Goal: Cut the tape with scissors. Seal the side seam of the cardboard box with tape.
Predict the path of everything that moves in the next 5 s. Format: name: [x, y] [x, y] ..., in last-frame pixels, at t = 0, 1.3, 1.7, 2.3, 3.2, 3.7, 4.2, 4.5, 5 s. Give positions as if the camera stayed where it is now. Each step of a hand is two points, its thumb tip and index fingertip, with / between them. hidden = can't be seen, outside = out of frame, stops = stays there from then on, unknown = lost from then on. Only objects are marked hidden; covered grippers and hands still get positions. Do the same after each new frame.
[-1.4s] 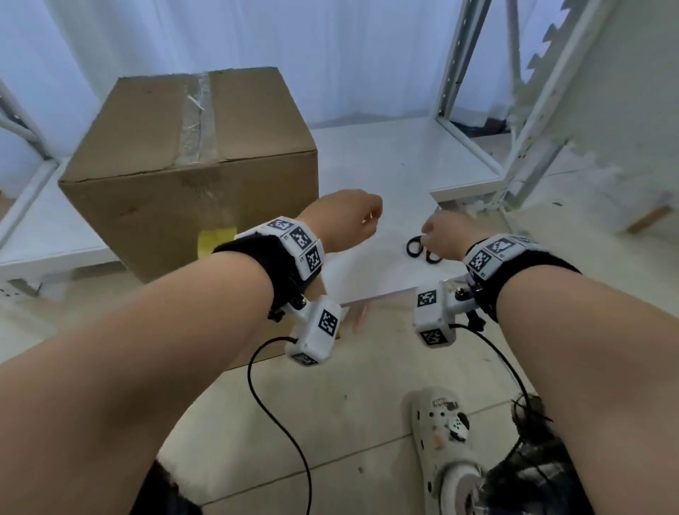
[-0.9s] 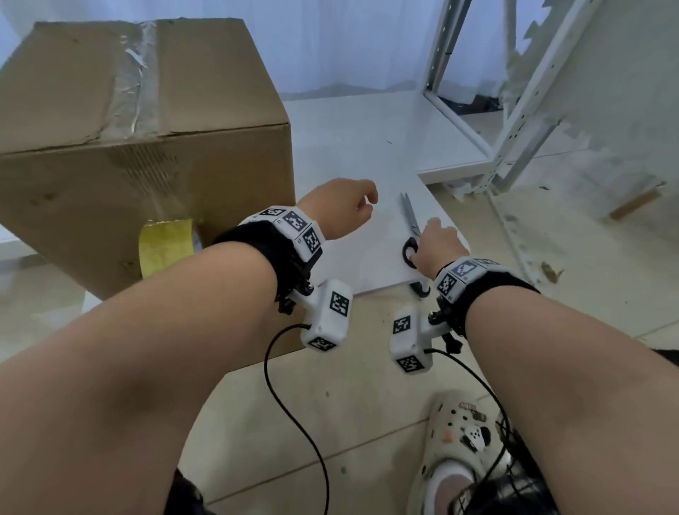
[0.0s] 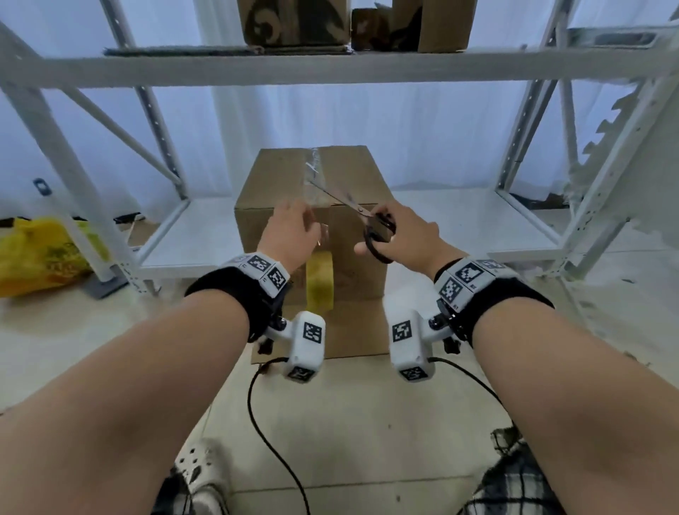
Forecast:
black-handled scissors: [363, 216] [365, 251] [355, 247] [358, 247] [387, 274] [513, 285] [499, 294] [492, 299] hidden
yellowish packing tape roll: [319, 280] [316, 278] [315, 278] [315, 278] [302, 313] [443, 286] [453, 265] [446, 269] hidden
left hand: [316, 224]/[312, 218] [313, 248]/[313, 253] [315, 248]/[311, 254] [313, 249]/[311, 258] [320, 287]/[313, 298] [457, 278]/[458, 268] [454, 279]/[465, 273] [453, 284]/[464, 268] [371, 203]/[376, 191]
right hand: [351, 246]/[370, 223] [361, 264]/[367, 260] [353, 259]/[358, 254] [356, 261]/[357, 253] [388, 292]/[394, 278] [494, 291]/[530, 297] [499, 307]/[511, 313] [493, 299]/[495, 301] [405, 214]/[394, 200]

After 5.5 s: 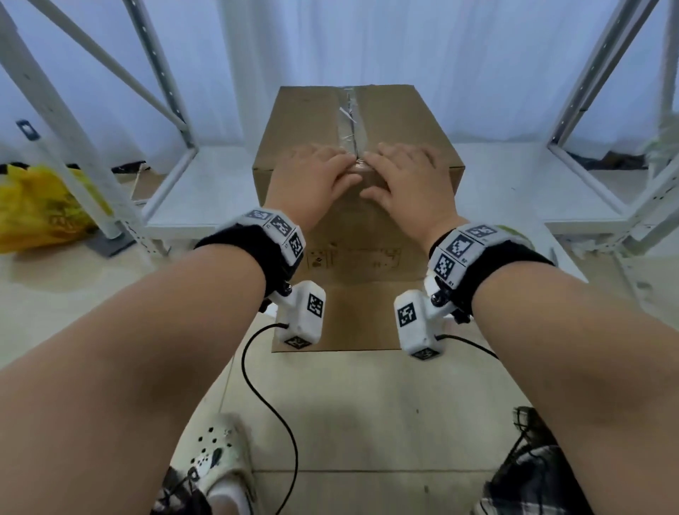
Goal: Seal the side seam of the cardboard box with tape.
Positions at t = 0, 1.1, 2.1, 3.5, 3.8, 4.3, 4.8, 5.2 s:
yellowish packing tape roll: hidden hidden hidden [514, 250] [506, 250] [519, 233] [519, 136] [461, 139]
large brown cardboard box: [358, 196] [358, 172] [340, 193] [344, 185] stops
left hand: [359, 175]/[349, 160] [384, 133]/[358, 130] [371, 202]/[348, 147] [510, 244]/[517, 226] [492, 268]/[496, 259] [508, 246]/[503, 236] [510, 152]/[510, 147] [443, 114]/[448, 116]
right hand: [363, 185]/[366, 152] [414, 137]/[418, 159] [393, 135]/[392, 128] [568, 248]/[551, 240] [551, 273]/[546, 253] [521, 243]/[529, 223] [544, 123]/[555, 123] [520, 76]/[477, 112]

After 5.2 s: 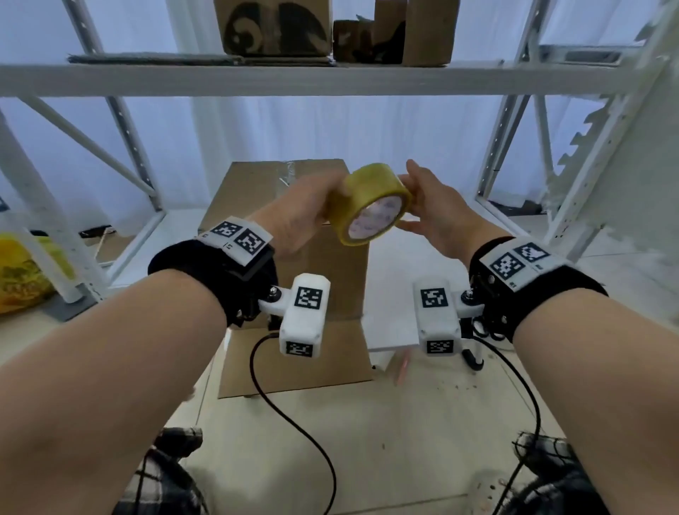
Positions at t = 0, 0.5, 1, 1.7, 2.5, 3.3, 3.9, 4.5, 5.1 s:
yellowish packing tape roll: [369, 204] [349, 205] [372, 207] [324, 177] [347, 211] [332, 179] [348, 210] [334, 192] [360, 237]
left hand: [352, 190]/[360, 189] [330, 154]/[345, 179] [341, 184]/[354, 190] [309, 186]/[304, 181] [320, 186]/[320, 183] [317, 201]/[318, 203] [320, 179]/[323, 179] [309, 187]/[309, 178] [373, 195]/[371, 221]
right hand: [405, 163]/[382, 185] [369, 155]/[367, 187] [401, 142]/[391, 177] [346, 162]/[336, 177] [345, 163]/[340, 189] [351, 172]/[345, 174] [348, 167]/[341, 181] [348, 166]/[341, 186] [365, 144]/[376, 204]

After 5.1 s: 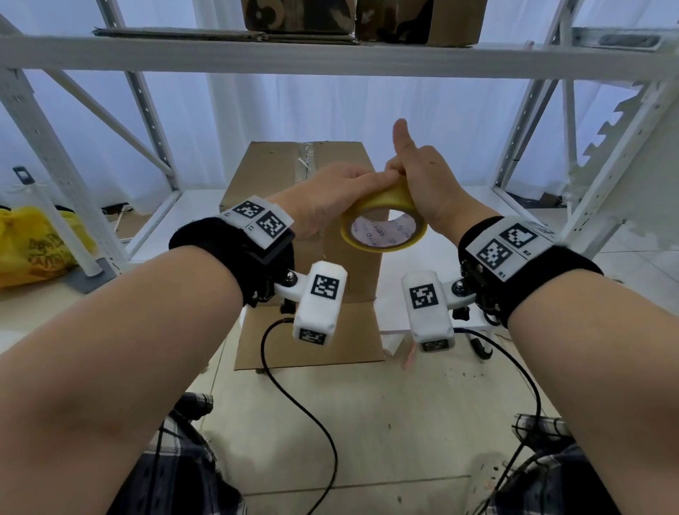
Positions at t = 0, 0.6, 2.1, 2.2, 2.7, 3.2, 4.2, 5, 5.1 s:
yellowish packing tape roll: [383, 216] [380, 208] [346, 184] [341, 189] [339, 206] [339, 203] [360, 219] [365, 224] [363, 223]
left hand: [398, 174]/[393, 202] [392, 168]/[384, 191] [336, 132]/[354, 157] [334, 129]/[340, 154] [349, 151]/[331, 179] [342, 145]/[323, 176] [354, 143]/[355, 174] [358, 152]/[370, 174] [354, 153]/[364, 179]
right hand: [392, 121]/[400, 183] [399, 128]/[405, 174] [368, 173]/[378, 177] [370, 179]/[376, 185] [353, 199]/[356, 204] [349, 191]/[367, 194] [382, 160]/[383, 193] [381, 169]/[387, 195] [379, 168]/[384, 195]

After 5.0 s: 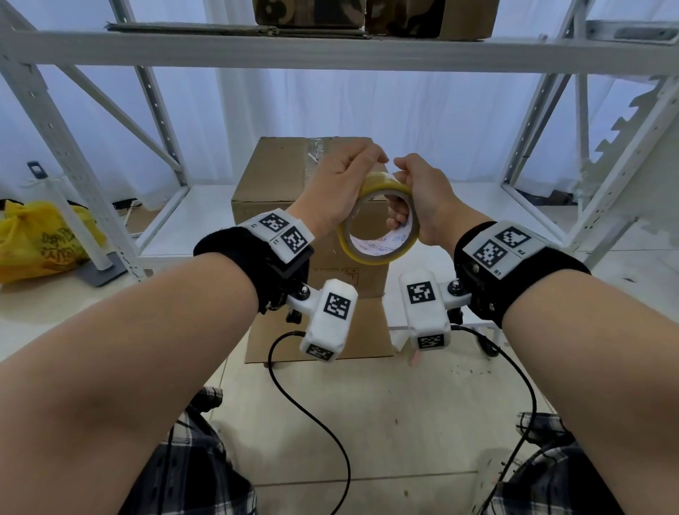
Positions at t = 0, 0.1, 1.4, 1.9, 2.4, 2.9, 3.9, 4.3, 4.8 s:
yellowish packing tape roll: [378, 219] [375, 218] [378, 221] [381, 214] [396, 232] [396, 229] [392, 236] [373, 173] [392, 184]
left hand: [372, 147]/[383, 169] [369, 147]/[377, 174] [369, 148]/[379, 172] [372, 142]/[374, 165] [374, 191]/[380, 192] [372, 182]/[368, 186] [375, 190]/[376, 192] [346, 133]/[345, 137] [344, 138]/[342, 146]
right hand: [394, 164]/[400, 190] [392, 163]/[398, 190] [393, 165]/[400, 191] [395, 158]/[399, 184] [394, 169]/[408, 193] [398, 169]/[413, 195] [397, 156]/[399, 203] [362, 168]/[372, 189] [368, 153]/[387, 164]

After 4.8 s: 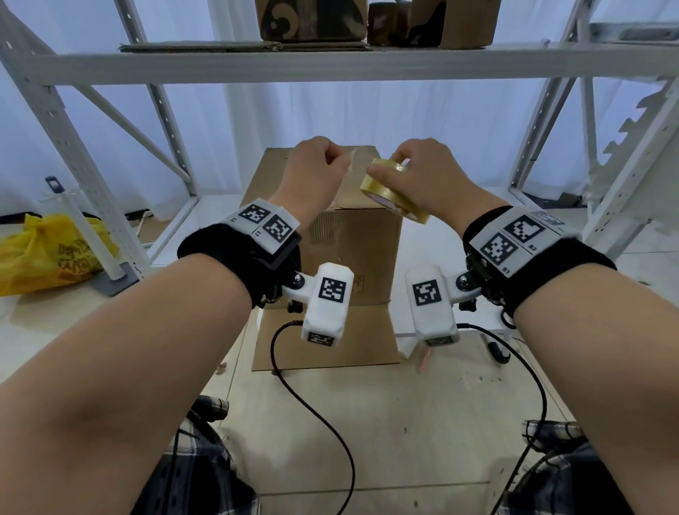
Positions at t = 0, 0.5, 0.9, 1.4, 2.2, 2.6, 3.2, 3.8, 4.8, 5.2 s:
yellowish packing tape roll: [394, 192] [411, 236] [374, 244] [370, 245] [337, 244] [378, 207] [327, 243] [318, 279] [370, 236] [345, 214]
large brown cardboard box: [327, 226] [327, 226] [320, 223] [343, 226] [352, 220] [352, 220] [348, 219] [349, 243] [338, 239] [338, 239]
left hand: [346, 149]/[344, 157] [359, 195]/[358, 196] [292, 230]/[278, 195] [297, 224]/[308, 212] [302, 194]/[296, 210] [326, 187]/[322, 194] [322, 204]/[321, 211] [321, 227]/[317, 237] [234, 211]/[236, 227] [221, 195]/[215, 220]
right hand: [369, 163]/[388, 173] [383, 202]/[374, 207] [343, 206]/[349, 218] [331, 218]/[337, 227] [314, 246]/[316, 184] [381, 175]/[398, 212] [385, 195]/[387, 195] [399, 221]/[403, 220] [317, 200]/[346, 200] [305, 180]/[311, 176]

